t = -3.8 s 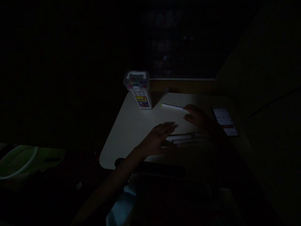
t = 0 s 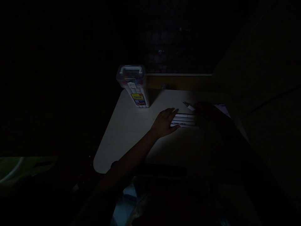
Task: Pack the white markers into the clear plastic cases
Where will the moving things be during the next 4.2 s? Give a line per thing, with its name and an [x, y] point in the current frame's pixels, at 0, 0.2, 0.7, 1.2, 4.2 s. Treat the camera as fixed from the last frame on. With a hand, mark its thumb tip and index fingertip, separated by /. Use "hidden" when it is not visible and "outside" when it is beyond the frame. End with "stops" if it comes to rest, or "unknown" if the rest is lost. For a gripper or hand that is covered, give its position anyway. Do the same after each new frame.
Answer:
clear plastic case with hinged lid: [164, 87] [164, 87] [164, 87] [164, 87] [165, 72]
white marker with pale yellow tip: [191, 107] [188, 110] [182, 111] [180, 111] hidden
left hand: [180, 127]/[178, 111] [180, 126]/[176, 107] [176, 120]/[175, 108] [177, 121]/[176, 107] unknown
right hand: [194, 111]/[192, 109] [192, 113]/[190, 112] [183, 120]/[185, 108] [180, 122]/[183, 110] [170, 76]/[168, 68]

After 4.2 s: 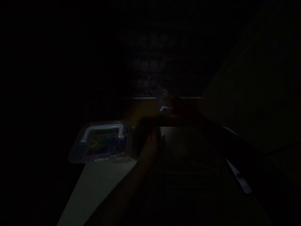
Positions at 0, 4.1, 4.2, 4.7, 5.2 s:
clear plastic case with hinged lid: [161, 110] [172, 155] [173, 156] [177, 161] [178, 164]
white marker with pale yellow tip: hidden [251, 204] [250, 218] [199, 185] [190, 171]
right hand: [166, 110]/[163, 101] [277, 220]/[264, 189] outside/[265, 206] [215, 196]/[212, 184] [206, 183]/[201, 172]

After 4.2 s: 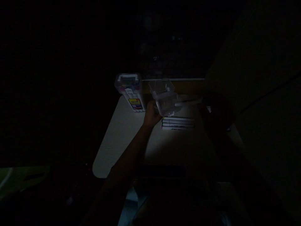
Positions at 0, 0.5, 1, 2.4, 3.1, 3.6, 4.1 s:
white marker with pale yellow tip: [189, 103] [177, 111] [176, 112] [169, 108] [170, 108] [170, 108] [167, 107]
white marker with yellow tip: [178, 119] [178, 119] [178, 119] [179, 119] [192, 113] [192, 112] [192, 110]
right hand: [196, 104]/[197, 99] [185, 115]/[185, 111] [184, 117]/[183, 113] [192, 119]/[189, 118] [207, 110]/[206, 107] unknown

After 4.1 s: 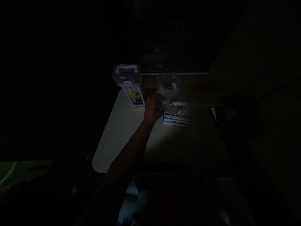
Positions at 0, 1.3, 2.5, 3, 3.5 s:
white marker with yellow tip: [197, 104] [175, 107] stops
right hand: [211, 110]/[212, 102] [191, 114]/[187, 110] [193, 127]/[189, 122] [191, 127]/[189, 124] [188, 129]/[191, 125]

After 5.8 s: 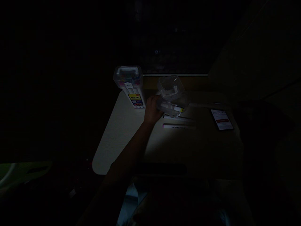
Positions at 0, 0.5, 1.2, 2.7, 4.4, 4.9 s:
white marker with green tip: hidden [190, 110] [182, 114] [170, 110] stops

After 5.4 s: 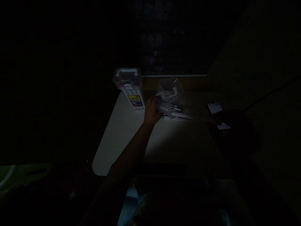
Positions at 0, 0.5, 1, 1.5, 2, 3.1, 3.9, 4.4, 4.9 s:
white marker with pink tip: [188, 116] [178, 117] [178, 116] [168, 112] stops
white marker with dark tip: [178, 119] [178, 119] [178, 119] [178, 119] [178, 119] [178, 119] [180, 120] [207, 118] [196, 114]
right hand: [208, 123]/[206, 120] [193, 125]/[190, 121] [192, 125]/[189, 121] [193, 126]/[190, 121] [191, 127]/[186, 120] [180, 129]/[178, 116] [191, 125]/[190, 122] [215, 119]/[216, 112] [207, 121]/[208, 114]

